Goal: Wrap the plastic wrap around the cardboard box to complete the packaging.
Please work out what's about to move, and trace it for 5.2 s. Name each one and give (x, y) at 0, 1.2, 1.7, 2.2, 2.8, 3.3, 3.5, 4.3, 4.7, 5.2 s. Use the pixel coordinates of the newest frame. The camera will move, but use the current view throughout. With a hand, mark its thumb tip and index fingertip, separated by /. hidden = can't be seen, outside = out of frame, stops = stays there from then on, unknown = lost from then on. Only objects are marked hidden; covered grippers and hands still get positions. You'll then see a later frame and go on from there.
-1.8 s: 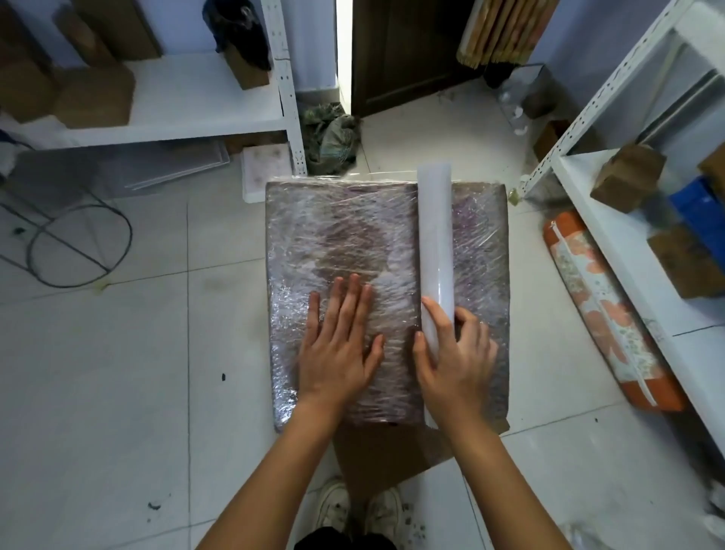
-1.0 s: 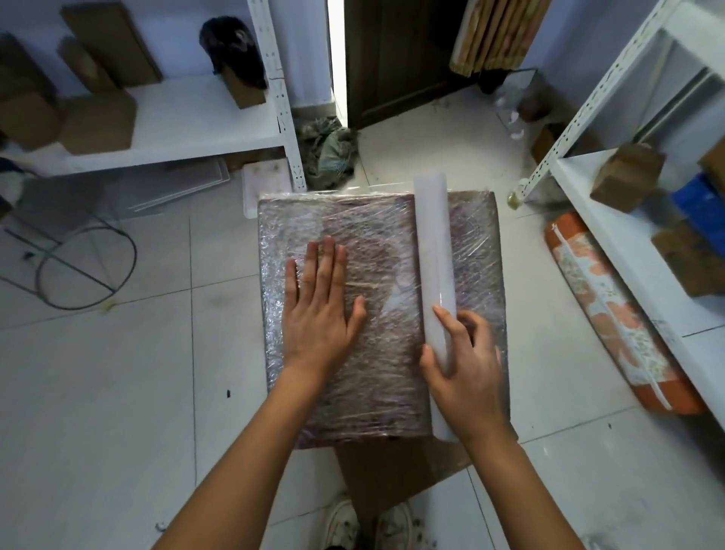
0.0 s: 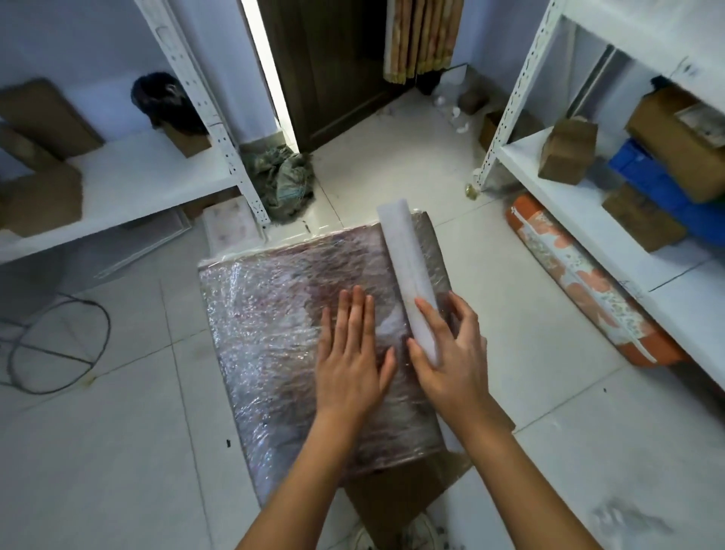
large printed cardboard box: (334, 352) (342, 358) (345, 356) (377, 343) (351, 355) (344, 344) (346, 344) (357, 284) (368, 288) (380, 307)
roll of plastic wrap: (424, 320) (471, 308) (470, 308) (459, 315) (457, 314) (456, 293) (456, 292) (442, 264) (441, 255) (423, 261)
left hand: (391, 340)/(362, 296) (426, 300)/(406, 258) (424, 302)/(406, 257) (448, 313)/(434, 273) (477, 332)/(396, 322) (471, 312)/(389, 305) (460, 287)/(388, 314) (439, 252)/(366, 277) (438, 252)/(365, 283) (424, 285)/(360, 352)
right hand: (408, 337)/(417, 294) (473, 295)/(472, 270) (470, 291)/(470, 268) (451, 301)/(447, 277) (458, 302)/(449, 286) (446, 288)/(440, 285) (448, 288)/(442, 286) (431, 265)/(420, 262) (433, 253)/(418, 247) (412, 274)/(397, 248)

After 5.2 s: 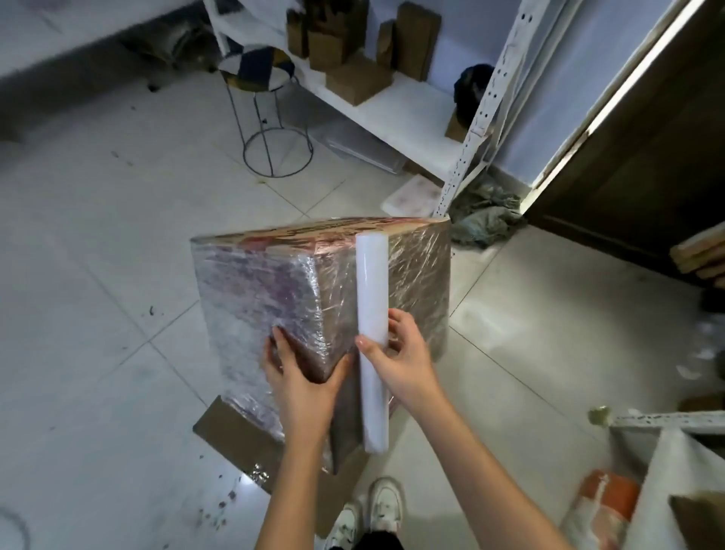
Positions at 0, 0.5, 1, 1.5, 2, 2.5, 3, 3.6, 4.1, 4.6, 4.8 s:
large printed cardboard box: (317, 323) (297, 337) (278, 348) (259, 353) (254, 346) (283, 341) (294, 337) (294, 346) stops
roll of plastic wrap: (374, 342) (293, 366) (249, 391) (255, 386) (257, 371) (285, 349) (297, 346) (315, 335) (321, 330) (329, 330) (325, 325)
left hand: (351, 353)/(277, 324) (272, 393)/(211, 377) (226, 420)/(191, 399) (222, 392)/(189, 371) (218, 386)/(183, 363) (218, 381)/(181, 360) (223, 388)/(185, 364) (229, 389)/(188, 371) (256, 356)/(214, 331) (302, 329)/(273, 301) (290, 332)/(264, 303)
right hand: (354, 336)/(375, 314) (276, 370)/(300, 335) (236, 397)/(251, 363) (249, 393)/(270, 374) (263, 362)/(239, 356) (293, 348)/(269, 334) (285, 346)/(298, 334) (307, 342)/(308, 334) (317, 339)/(314, 331) (319, 349)/(329, 334) (316, 334)/(328, 325)

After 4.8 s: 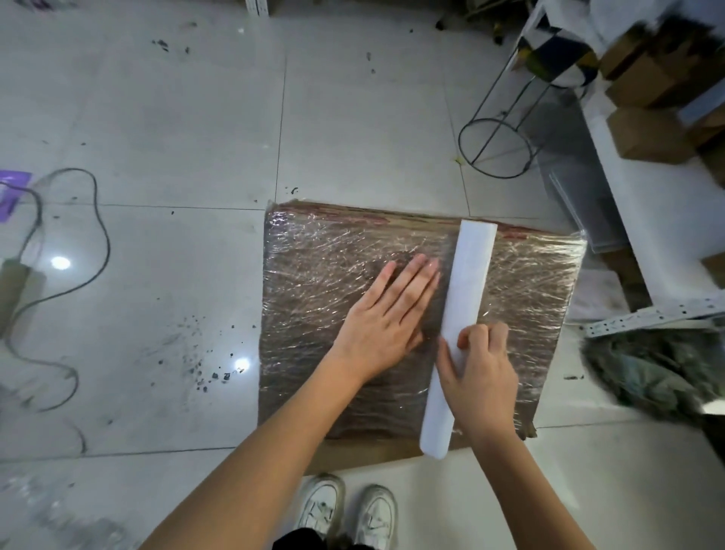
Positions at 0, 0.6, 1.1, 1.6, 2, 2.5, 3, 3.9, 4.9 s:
large printed cardboard box: (410, 327) (404, 322) (400, 332) (396, 323) (396, 326) (420, 328) (424, 327) (421, 328) (400, 325)
roll of plastic wrap: (457, 340) (459, 333) (465, 342) (470, 349) (475, 352) (510, 353) (541, 348) (567, 350) (581, 351)
left hand: (418, 313)/(426, 263) (397, 412)/(408, 367) (378, 433)/(400, 398) (438, 269)/(432, 218) (437, 278)/(433, 231) (455, 270)/(451, 233) (458, 235)/(443, 214) (510, 262)/(510, 226) (500, 362)/(518, 324)
right hand: (438, 340)/(461, 345) (434, 338)/(470, 344) (441, 352)/(480, 345) (449, 362)/(479, 344) (447, 335)/(502, 308) (488, 340)/(492, 323) (537, 353)/(546, 310) (564, 353)/(557, 317) (575, 348)/(600, 312)

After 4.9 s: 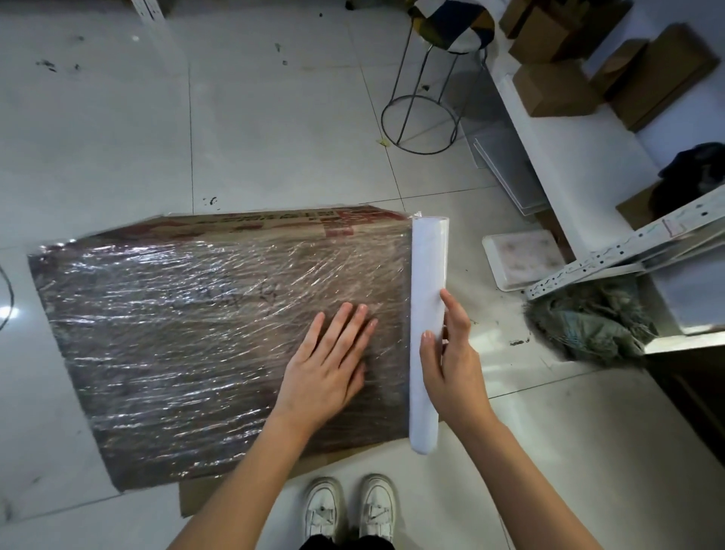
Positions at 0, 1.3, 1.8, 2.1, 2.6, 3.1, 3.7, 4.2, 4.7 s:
large printed cardboard box: (238, 340) (226, 338) (231, 340) (253, 338) (286, 327) (289, 322) (279, 324) (310, 307) (331, 300)
roll of plastic wrap: (426, 335) (434, 321) (432, 321) (436, 339) (435, 321) (426, 306) (427, 306) (458, 262) (458, 239)
left hand: (363, 357)/(371, 315) (418, 293)/(410, 241) (414, 269)/(401, 219) (420, 299)/(409, 252) (437, 263)/(399, 233) (427, 248)/(373, 210) (424, 252)/(369, 214) (441, 203)/(362, 168) (380, 180)/(272, 150)
right hand: (423, 333)/(439, 290) (426, 307)/(441, 276) (429, 299)/(442, 296) (435, 328)/(436, 308) (430, 303)/(430, 298) (427, 284)/(414, 270) (420, 283)/(406, 272) (449, 243)/(432, 232) (422, 207)/(417, 201)

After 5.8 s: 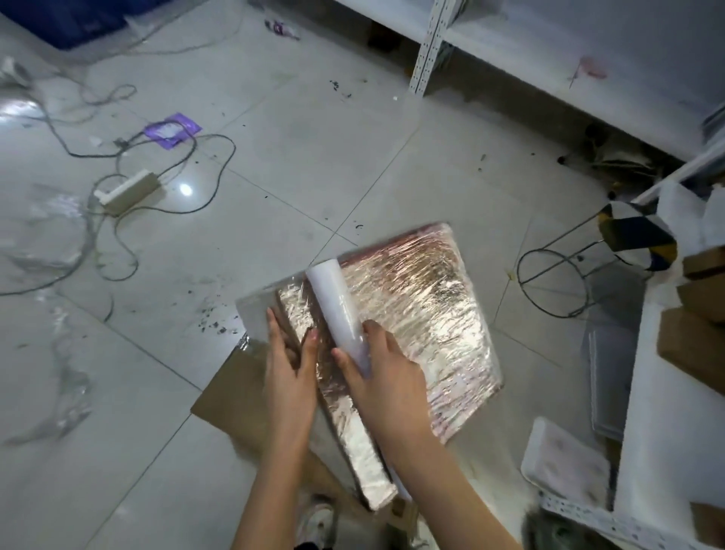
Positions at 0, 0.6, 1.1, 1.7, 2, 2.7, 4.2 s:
large printed cardboard box: (374, 346) (388, 374) (378, 360) (380, 369) (378, 365) (374, 366) (368, 376)
roll of plastic wrap: (360, 372) (354, 406) (365, 380) (396, 365) (399, 350) (413, 339) (414, 340)
left hand: (318, 325)/(270, 299) (285, 353)/(237, 344) (303, 382)/(276, 352) (306, 389)/(275, 361) (318, 382)/(275, 355) (377, 384)/(346, 353) (282, 302)/(267, 289)
right hand: (336, 345)/(358, 321) (316, 409)/(302, 355) (354, 381)/(335, 344) (411, 379)/(380, 368) (395, 371)/(393, 356) (406, 363)/(403, 350) (386, 321)/(400, 289)

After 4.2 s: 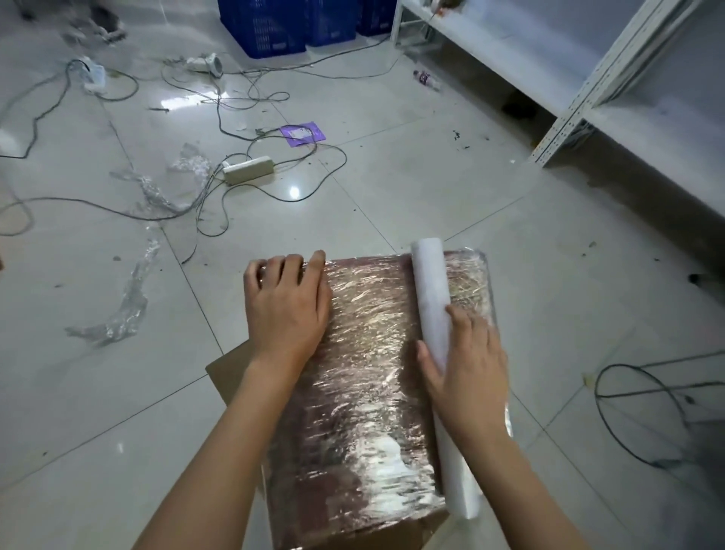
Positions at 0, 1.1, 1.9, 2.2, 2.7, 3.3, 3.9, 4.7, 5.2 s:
large printed cardboard box: (376, 391) (396, 386) (399, 387) (388, 382) (391, 383) (384, 377) (397, 384) (402, 397) (376, 352)
roll of plastic wrap: (444, 374) (504, 364) (526, 361) (535, 355) (519, 352) (508, 342) (502, 347) (508, 352) (485, 343)
left hand: (318, 271)/(311, 256) (358, 278)/(320, 242) (458, 270)/(429, 251) (462, 275)/(452, 247) (479, 299)/(472, 255) (504, 377)/(488, 332) (502, 394)/(480, 346) (454, 330)/(397, 259) (424, 358)/(382, 304)
right hand: (420, 340)/(449, 310) (490, 332)/(500, 300) (502, 336)/(512, 303) (522, 330)/(540, 304) (509, 333)/(516, 298) (510, 326)/(497, 315) (504, 327)/(490, 321) (496, 348)/(501, 336) (480, 361)/(472, 333)

